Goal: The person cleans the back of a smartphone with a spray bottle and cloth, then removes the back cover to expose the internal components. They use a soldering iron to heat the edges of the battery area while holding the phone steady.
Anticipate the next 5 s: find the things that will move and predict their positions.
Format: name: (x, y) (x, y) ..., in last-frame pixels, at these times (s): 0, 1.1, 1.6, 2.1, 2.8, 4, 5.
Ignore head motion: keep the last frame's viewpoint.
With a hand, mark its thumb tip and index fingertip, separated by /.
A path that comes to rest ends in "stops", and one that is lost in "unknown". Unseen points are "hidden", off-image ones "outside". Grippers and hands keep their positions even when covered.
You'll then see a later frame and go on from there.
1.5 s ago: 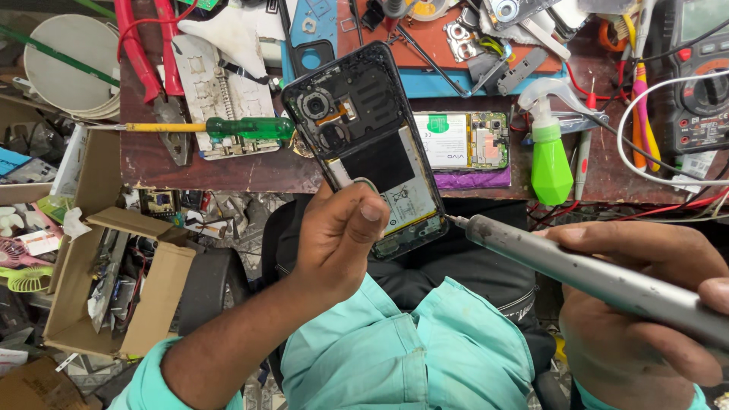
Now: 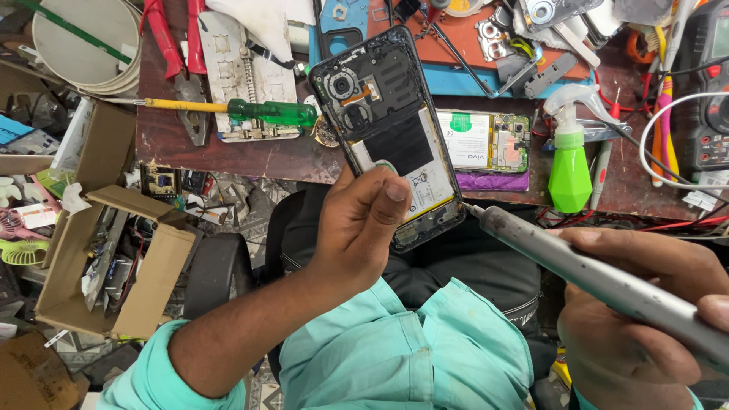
black smartphone with open back: (387, 139) (352, 143) (580, 188) (611, 191) (566, 205) (451, 251) (470, 230)
silver pen-shaped rotary tool: (609, 285) outside (672, 164) outside (694, 155) (532, 256) (559, 224)
red power cable with white plug: hidden hidden hidden hidden (604, 245) (705, 251) (661, 214)
left hand: (403, 188)/(407, 214) (332, 173)/(343, 199) (527, 199)/(497, 243) (571, 179)/(536, 223) (532, 193)/(502, 239) (422, 227)/(385, 257) (442, 207)/(412, 240)
right hand: (632, 302)/(624, 249) outside (631, 195)/(625, 143) outside (537, 237)/(534, 221) (641, 260)/(662, 238) (594, 240)/(611, 187)

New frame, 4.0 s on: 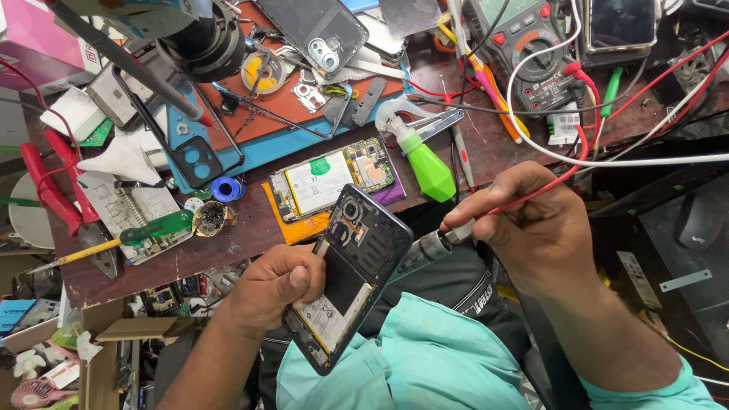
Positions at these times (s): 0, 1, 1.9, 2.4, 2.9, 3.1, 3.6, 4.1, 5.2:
black smartphone with open back: (347, 277) (360, 251) (232, 202) (227, 201) (230, 202) (230, 202) (236, 204) (242, 201) (288, 205)
silver pen-shaped rotary tool: (421, 252) (425, 217) (415, 237) (416, 238) (411, 236) (411, 237) (411, 240) (414, 238) (464, 222)
red power cable with white plug: (530, 196) (499, 174) (526, 236) (519, 238) (518, 232) (518, 234) (519, 234) (526, 234) hidden
left hand: (297, 271)/(299, 304) (317, 245)/(320, 279) (246, 218)/(264, 241) (240, 215)/(261, 243) (238, 215)/(263, 243) (239, 217)/(265, 243) (251, 220)/(271, 243) (274, 219)/(282, 228) (326, 241)/(319, 236)
right hand: (486, 225)/(497, 197) (456, 219)/(457, 166) (415, 250)/(439, 218) (413, 249)/(440, 220) (411, 246)/(435, 217) (409, 248)/(433, 218) (406, 248)/(429, 222) (411, 248)/(433, 220) (492, 237)/(504, 202)

